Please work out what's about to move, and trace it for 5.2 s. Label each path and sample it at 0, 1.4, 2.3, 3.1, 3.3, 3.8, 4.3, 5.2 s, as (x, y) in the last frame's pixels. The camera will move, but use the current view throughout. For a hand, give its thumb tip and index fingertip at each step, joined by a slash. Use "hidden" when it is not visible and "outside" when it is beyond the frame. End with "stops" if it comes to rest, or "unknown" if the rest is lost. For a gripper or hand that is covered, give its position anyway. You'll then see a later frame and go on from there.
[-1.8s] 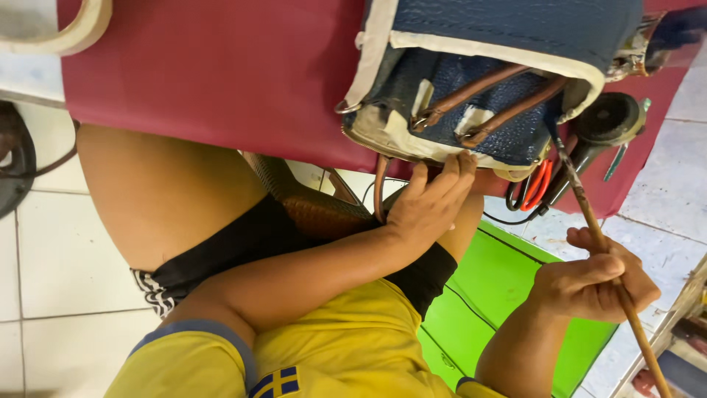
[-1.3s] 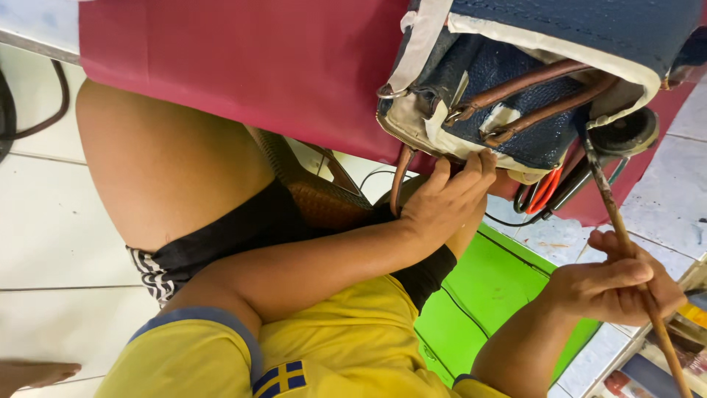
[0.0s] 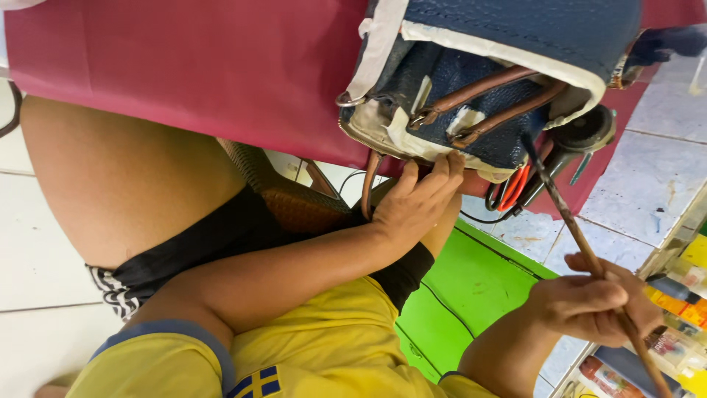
long wooden paintbrush: (591, 261) (605, 281) (593, 257) (615, 252) (610, 239) (623, 243) stops
left hand: (442, 190)/(458, 161) (428, 230)/(465, 163) (426, 228)/(465, 163) stops
right hand: (625, 303)/(612, 298) (607, 279)/(601, 268) (584, 251)/(582, 245) (603, 236)/(597, 233) (599, 229)/(595, 224) (609, 220)/(590, 219) (605, 222)/(590, 213) (601, 224)/(587, 221)

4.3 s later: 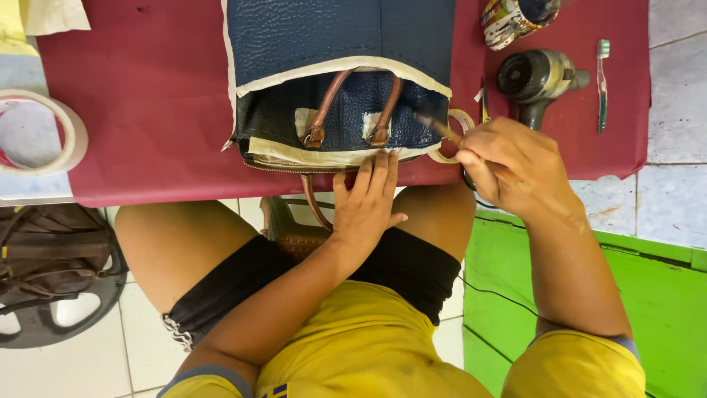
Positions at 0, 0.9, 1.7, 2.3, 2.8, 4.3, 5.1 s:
long wooden paintbrush: (499, 171) (511, 175) (522, 159) (548, 140) (546, 167) (572, 223) (562, 237)
left hand: (400, 223)/(393, 160) (402, 224)/(394, 161) (410, 227)/(394, 160) (416, 231)/(404, 158) (414, 229)/(403, 159) (413, 229)/(404, 159) (408, 227)/(406, 158)
right hand: (462, 158)/(461, 156) (475, 162)/(476, 163) (479, 152)/(482, 156) (502, 128)/(514, 145) (504, 142)/(512, 167) (552, 198)/(553, 214) (567, 224)/(563, 228)

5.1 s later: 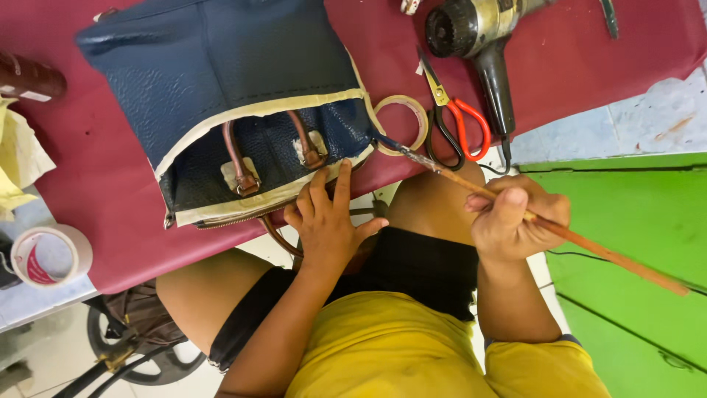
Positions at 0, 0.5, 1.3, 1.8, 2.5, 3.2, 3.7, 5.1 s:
long wooden paintbrush: (519, 211) (530, 214) (529, 225) (528, 224) (524, 229) (509, 213) (509, 204) (517, 165)
right hand: (517, 196)/(521, 199) (535, 206)/(546, 211) (510, 207)/(507, 219) (504, 207)/(510, 209) (497, 208)/(508, 219) (487, 194)/(491, 212) (482, 179)/(487, 193) (564, 161)/(558, 169)

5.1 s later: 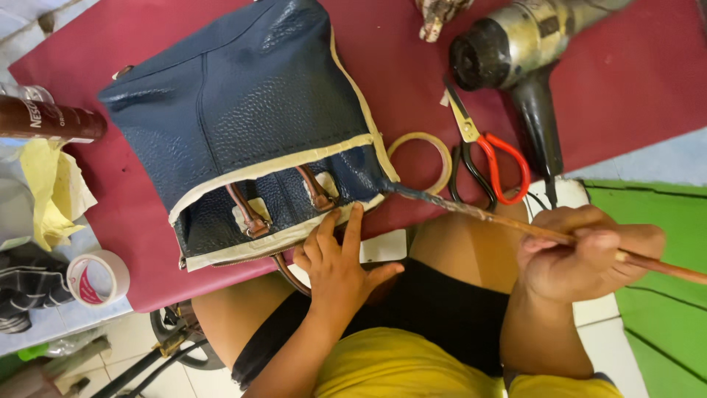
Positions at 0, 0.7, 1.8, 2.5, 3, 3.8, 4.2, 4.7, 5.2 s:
long wooden paintbrush: (547, 234) (509, 189) (512, 206) (518, 211) (520, 217) (526, 235) (518, 216) (528, 228) (523, 219)
right hand: (609, 243)/(604, 242) (593, 195)/(570, 197) (587, 210)/(538, 222) (597, 233)/(571, 217) (605, 227)/(547, 231) (597, 229)/(574, 241) (589, 236)/(546, 239) (600, 238)/(584, 242) (579, 222)/(591, 230)

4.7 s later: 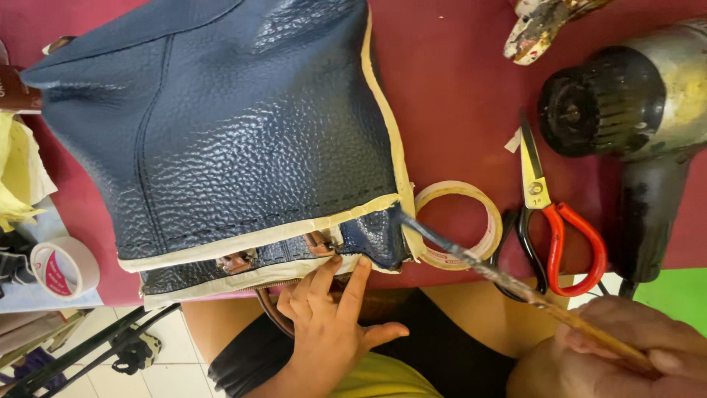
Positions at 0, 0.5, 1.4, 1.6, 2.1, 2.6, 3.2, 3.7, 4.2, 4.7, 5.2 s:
long wooden paintbrush: (577, 322) (581, 334) outside outside outside outside outside outside outside (383, 394) outside
left hand: (415, 339)/(367, 269) (413, 337)/(367, 269) (413, 335)/(366, 268) (407, 333)/(364, 272) (407, 333)/(364, 276) (411, 331)/(361, 274) (414, 316)/(347, 275) (351, 304)/(342, 271) (329, 306)/(328, 283) (402, 304)/(355, 271) (413, 324)/(359, 273)
right hand: (680, 379)/(651, 368) (666, 372)/(684, 393) outside outside outside outside outside outside outside (373, 381)/outside outside

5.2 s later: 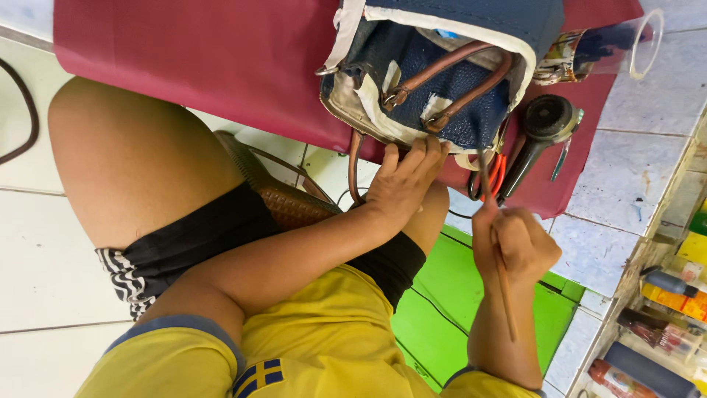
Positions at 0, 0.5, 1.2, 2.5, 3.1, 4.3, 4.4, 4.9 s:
long wooden paintbrush: (494, 227) (505, 229) (513, 214) (505, 241) (498, 243) (527, 248) (535, 256) (649, 234)
left hand: (416, 208)/(443, 150) (417, 210)/(447, 150) (416, 212)/(448, 151) (409, 217)/(432, 161) (400, 223)/(429, 165) stops
right hand: (501, 202)/(497, 242) (506, 208)/(509, 251) (514, 199)/(511, 228) (504, 217)/(503, 254) (495, 215)/(492, 252) (536, 236)/(514, 237) (562, 263)/(522, 242) (660, 268)/(629, 266)

